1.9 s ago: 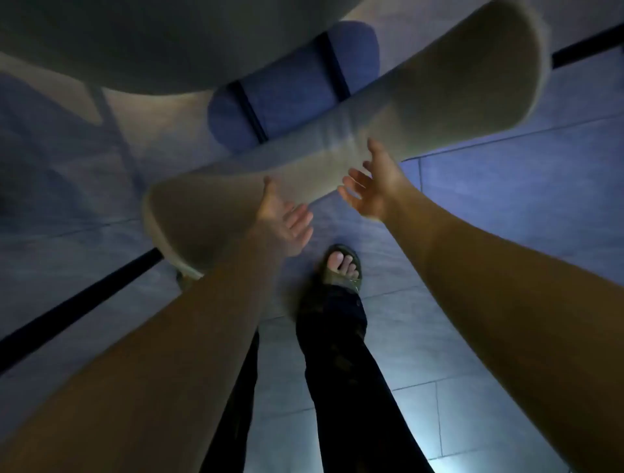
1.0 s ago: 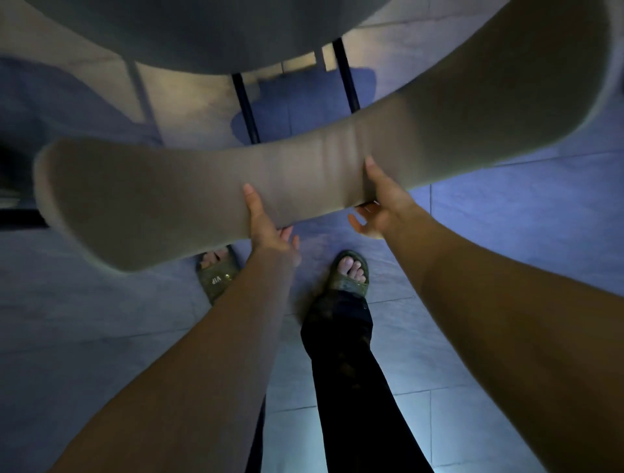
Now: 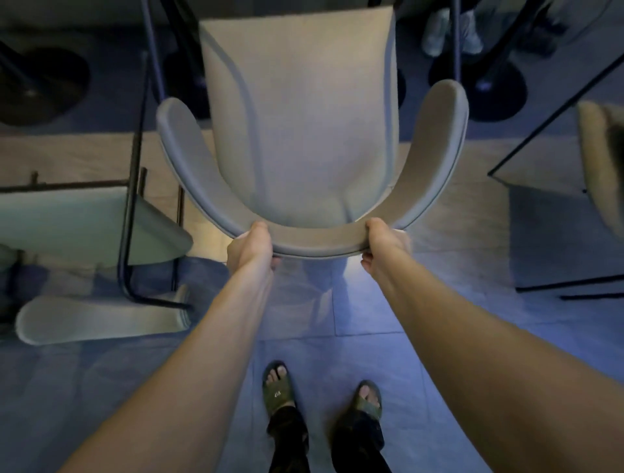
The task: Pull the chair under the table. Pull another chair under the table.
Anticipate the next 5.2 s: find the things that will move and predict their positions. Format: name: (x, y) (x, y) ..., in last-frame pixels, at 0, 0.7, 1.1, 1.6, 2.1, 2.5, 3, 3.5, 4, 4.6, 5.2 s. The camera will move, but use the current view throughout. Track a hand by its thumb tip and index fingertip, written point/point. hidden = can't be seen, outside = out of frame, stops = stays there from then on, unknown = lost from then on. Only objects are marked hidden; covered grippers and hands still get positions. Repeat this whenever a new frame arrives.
beige armchair with black frame: (307, 156) (307, 113) (307, 100) (312, 107) (322, 113) (345, 123) (352, 120) stops
beige armchair with black frame: (88, 239) (88, 239) (88, 239) (88, 239) (88, 239) (88, 239) (88, 239) (88, 239) (88, 239) (160, 310) (156, 298)
left hand: (262, 221)/(270, 236) (256, 127)/(264, 138) (254, 84)/(255, 90) (252, 68)/(256, 82) (265, 68)/(268, 95) (312, 74)/(320, 98) (201, 138)/(210, 142) (4, 225)/(8, 229) (67, 303)/(74, 311) (114, 311)/(126, 319) (92, 308)/(108, 320)
right hand: (365, 224)/(368, 236) (358, 137)/(367, 140) (354, 96)/(370, 101) (354, 80)/(369, 88) (363, 82)/(378, 91) (401, 96)/(410, 98) (346, 136)/(333, 158) (102, 191)/(93, 213) (130, 292)/(116, 301) (157, 308)/(157, 321) (146, 301)/(154, 316)

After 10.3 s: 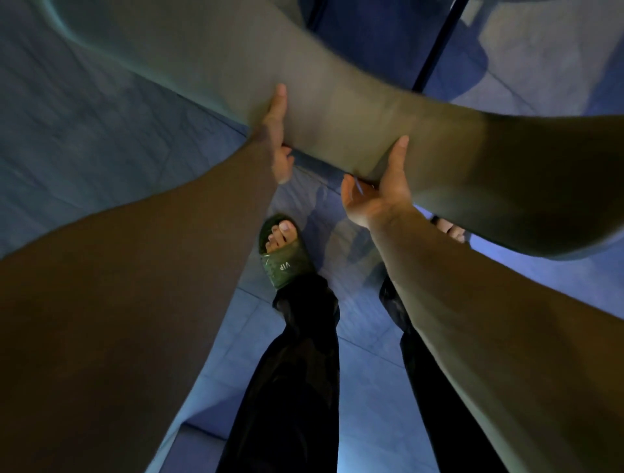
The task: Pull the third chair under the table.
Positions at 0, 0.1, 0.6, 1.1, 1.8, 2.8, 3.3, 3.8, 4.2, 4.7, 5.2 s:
beige armchair with black frame: (351, 112) (361, 101) outside hidden hidden hidden hidden hidden hidden hidden hidden
left hand: (289, 85)/(284, 116) (289, 81)/(284, 116) outside/(280, 99) unknown
right hand: (397, 134)/(367, 158) (409, 132)/(372, 159) (609, 129)/(491, 202) unknown

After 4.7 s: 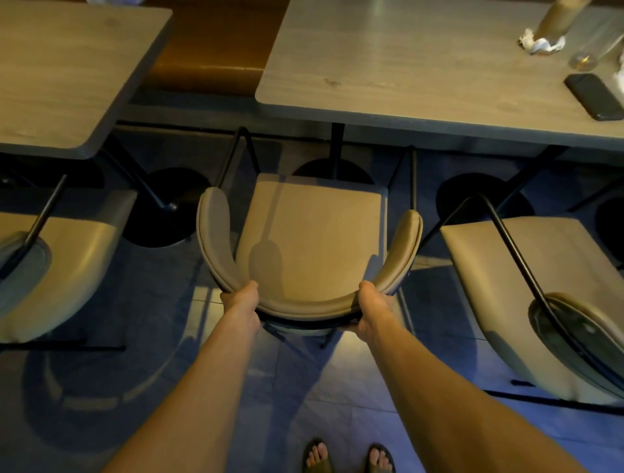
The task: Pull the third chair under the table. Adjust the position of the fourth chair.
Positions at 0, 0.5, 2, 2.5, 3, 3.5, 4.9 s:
beige armchair with black frame: (541, 302) (541, 302) (541, 302) (534, 299) (521, 309) (487, 300) (451, 282)
left hand: (256, 280)/(244, 285) (255, 276)/(241, 285) outside outside outside (557, 337)/(579, 334) (483, 284)/(479, 281)
right hand: (358, 286)/(369, 291) (366, 281)/(370, 295) outside outside outside outside (599, 354)/(590, 347)

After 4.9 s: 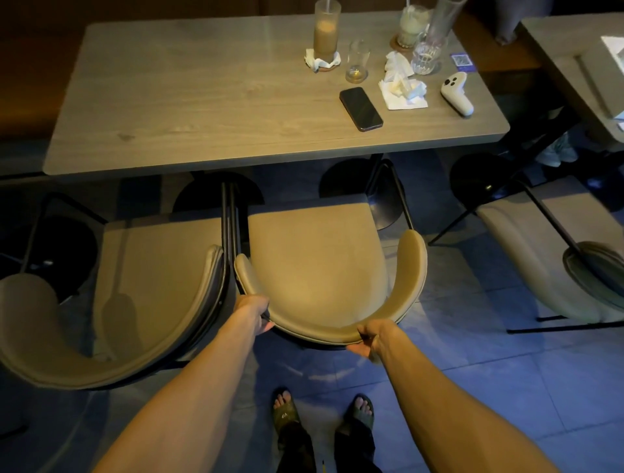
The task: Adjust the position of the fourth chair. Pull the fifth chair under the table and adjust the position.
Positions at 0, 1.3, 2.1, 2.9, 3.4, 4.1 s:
beige armchair with black frame: (561, 249) (561, 249) (561, 249) (561, 249) (561, 249) (574, 257)
beige armchair with black frame: (325, 273) (321, 267) (317, 241) stops
left hand: (269, 305)/(270, 301) (272, 299)/(269, 301) (538, 313)/(554, 321) outside outside outside
right hand: (358, 336)/(350, 332) (375, 299)/(370, 302) outside outside outside outside

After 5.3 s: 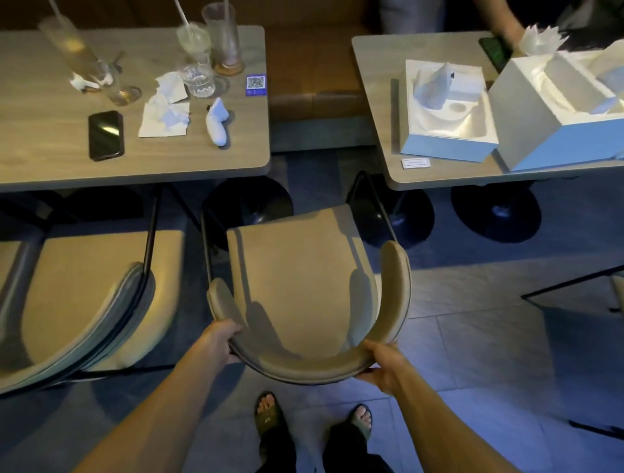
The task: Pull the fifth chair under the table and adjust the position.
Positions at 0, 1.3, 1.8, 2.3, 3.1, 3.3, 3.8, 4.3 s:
beige armchair with black frame: (304, 297) (275, 287) (266, 286) (264, 288) (276, 288) (278, 287) stops
beige armchair with black frame: (88, 297) (88, 297) (88, 297) (88, 297) (88, 297) (79, 301) (73, 303) (82, 298)
left hand: (244, 329)/(239, 329) (221, 337)/(223, 343) (195, 333)/(195, 338) (192, 335)/(190, 340) (98, 325)/(92, 327) (96, 324)/(91, 324) (96, 325)/(93, 328) (90, 326)/(91, 322)
right hand: (356, 346)/(369, 341) (330, 303)/(347, 294) (311, 309)/(331, 300) (311, 316)/(329, 312) (147, 336)/(183, 309) (151, 334)/(184, 308) (157, 334)/(182, 311) (164, 336)/(179, 316)

